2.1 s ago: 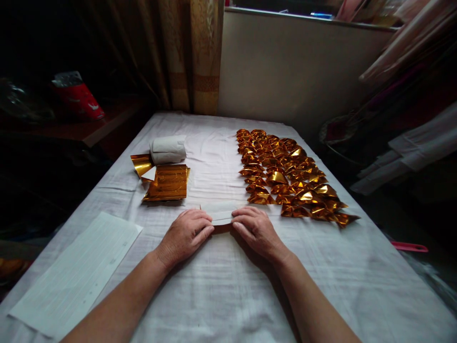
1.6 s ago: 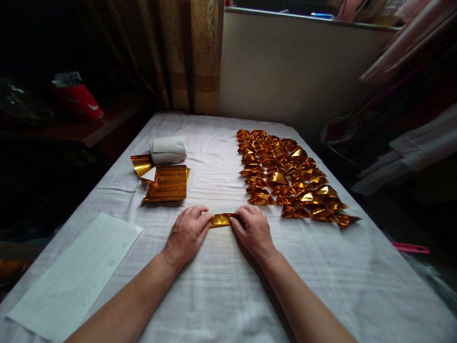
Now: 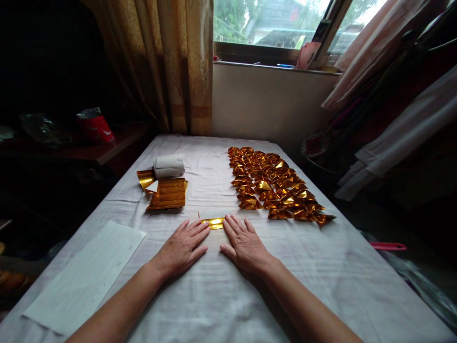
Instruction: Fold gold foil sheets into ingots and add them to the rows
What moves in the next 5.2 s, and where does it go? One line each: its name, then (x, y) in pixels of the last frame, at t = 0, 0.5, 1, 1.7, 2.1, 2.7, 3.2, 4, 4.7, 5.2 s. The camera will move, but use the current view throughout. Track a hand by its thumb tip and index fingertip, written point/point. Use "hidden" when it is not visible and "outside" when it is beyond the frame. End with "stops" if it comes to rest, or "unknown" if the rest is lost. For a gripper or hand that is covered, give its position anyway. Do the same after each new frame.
gold foil sheet with white backing: (216, 223) (214, 223) (214, 226) (215, 227) (216, 224) (215, 223) (213, 226) (210, 207) (213, 202) (210, 203)
left hand: (206, 248)/(213, 230) (203, 247)/(209, 232) (205, 232)/(205, 231) (209, 235)/(207, 235) (208, 229)/(203, 232) (207, 230)/(205, 231) (204, 230)/(206, 232) (203, 209)/(206, 208) (212, 217)/(215, 208) (208, 215)/(214, 207)
right hand: (219, 246)/(221, 222) (212, 246)/(212, 225) (218, 234)/(216, 229) (215, 232)/(213, 235) (216, 230)/(215, 230) (213, 230)/(214, 232) (217, 230)/(214, 232) (214, 211)/(207, 210) (221, 211)/(214, 206) (220, 211)/(214, 205)

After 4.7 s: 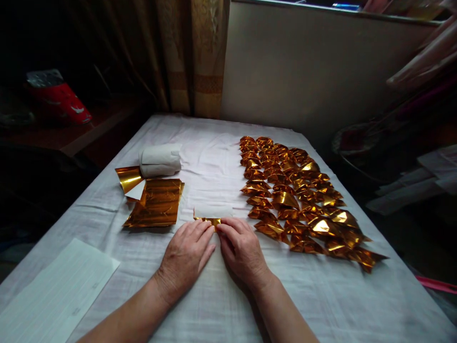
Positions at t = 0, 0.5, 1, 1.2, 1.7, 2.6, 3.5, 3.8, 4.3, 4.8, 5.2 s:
gold foil sheet with white backing: (214, 219) (210, 220) (210, 221) (212, 223) (214, 225) (215, 227) (213, 226) (213, 226) (212, 229) stops
left hand: (211, 242)/(216, 228) (207, 238)/(215, 226) (206, 238)/(213, 228) (208, 240)/(216, 231) (210, 246)/(220, 233) (211, 249)/(220, 238) (211, 248)/(220, 238) (210, 245)/(218, 232) (206, 239)/(211, 226) (204, 234)/(208, 222) (205, 235)/(213, 227)
right hand: (224, 235)/(214, 227) (223, 234)/(215, 225) (222, 232)/(216, 226) (223, 230)/(219, 225) (225, 227)/(227, 224) (230, 222)/(227, 226) (231, 224)/(226, 224) (228, 228)/(223, 230) (216, 235)/(220, 230) (222, 230)/(221, 231) (222, 228)/(221, 232)

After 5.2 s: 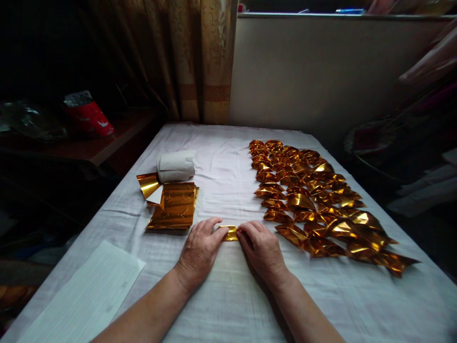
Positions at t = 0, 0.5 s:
left hand: (222, 237)/(229, 229) (234, 253)/(243, 237)

